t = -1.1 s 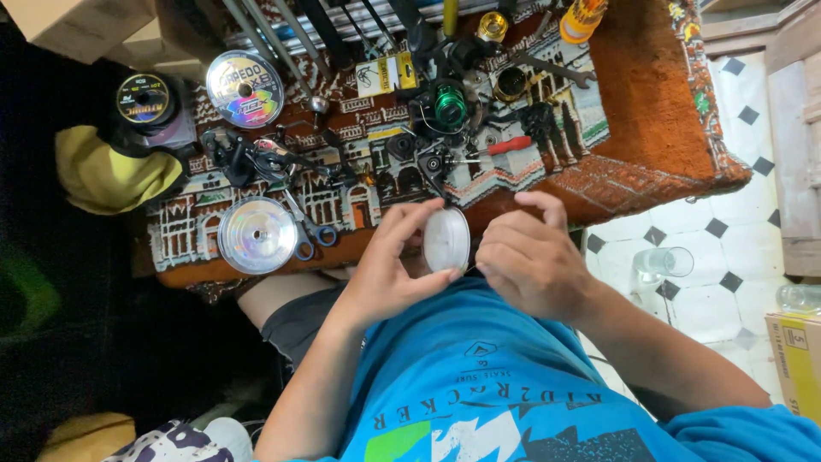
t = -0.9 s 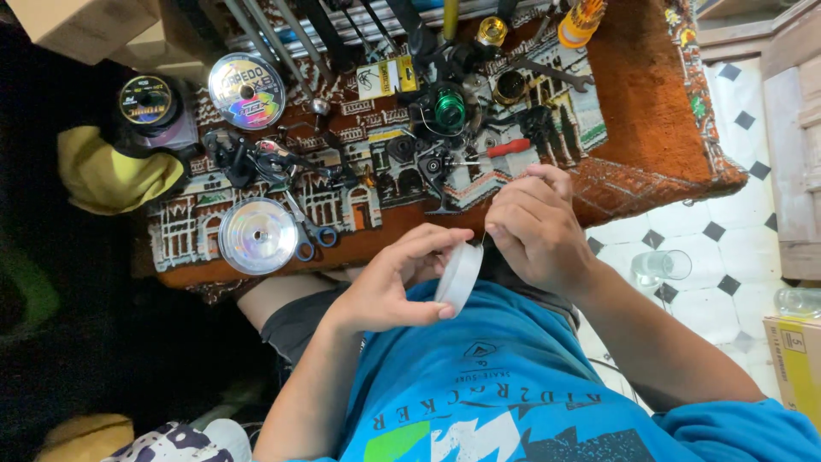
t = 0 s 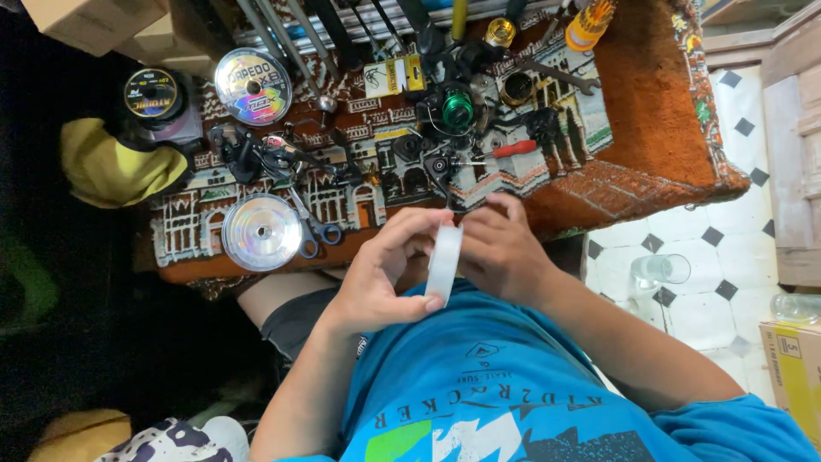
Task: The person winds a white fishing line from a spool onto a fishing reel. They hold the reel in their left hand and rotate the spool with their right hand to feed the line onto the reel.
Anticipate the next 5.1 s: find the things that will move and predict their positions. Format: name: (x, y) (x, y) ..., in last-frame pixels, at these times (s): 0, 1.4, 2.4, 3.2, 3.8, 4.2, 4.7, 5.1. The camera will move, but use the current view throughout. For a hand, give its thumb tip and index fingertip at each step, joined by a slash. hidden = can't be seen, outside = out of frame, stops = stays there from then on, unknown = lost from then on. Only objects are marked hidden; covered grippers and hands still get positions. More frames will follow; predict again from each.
white fishing line spool: (444, 263) (456, 248) (443, 222) (453, 240) (457, 244) (443, 224) (442, 244) (457, 245)
left hand: (450, 310)/(448, 212) (464, 292)/(455, 202) (455, 254)/(430, 188) (463, 279)/(450, 199) (464, 277)/(451, 204) (451, 258)/(435, 194) (430, 268)/(453, 205) (464, 274)/(449, 207)
right hand: (450, 249)/(454, 250) (450, 240)/(458, 233) (464, 263)/(471, 268) (477, 234)/(483, 237) (473, 248)/(477, 244) (443, 269)/(453, 269) (461, 224)/(471, 225) (472, 237)/(479, 237)

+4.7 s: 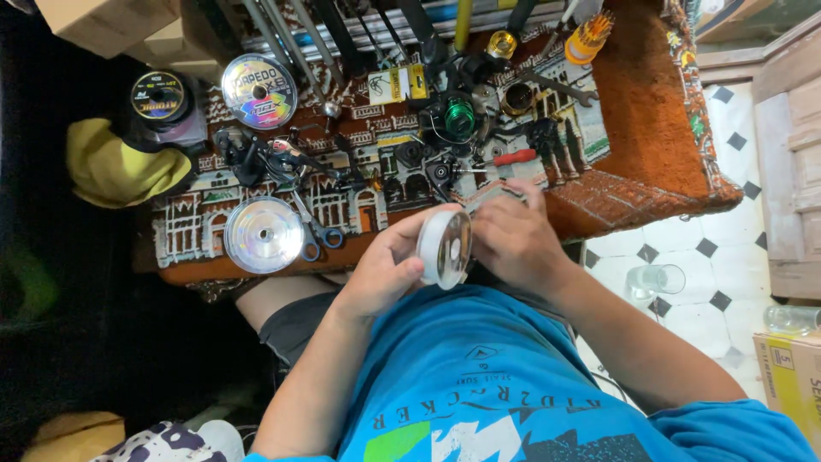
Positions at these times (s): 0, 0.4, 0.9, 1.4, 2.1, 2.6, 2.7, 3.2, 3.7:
white fishing line spool: (444, 249) (458, 250) (441, 224) (452, 259) (442, 241) (462, 263) (449, 265) (454, 244) (438, 220)
left hand: (433, 271)/(454, 211) (464, 279)/(451, 213) (455, 253)/(430, 189) (453, 302)/(466, 214) (446, 279)/(449, 200) (464, 299)/(464, 224) (445, 299)/(460, 227) (463, 273)/(448, 209) (440, 249)/(431, 189)
right hand: (462, 229)/(472, 231) (473, 242)/(480, 243) (450, 282)/(460, 289) (469, 228)/(476, 229) (452, 255)/(461, 254) (475, 214)/(487, 215) (462, 230)/(474, 234) (469, 246)/(474, 245) (454, 265)/(459, 267)

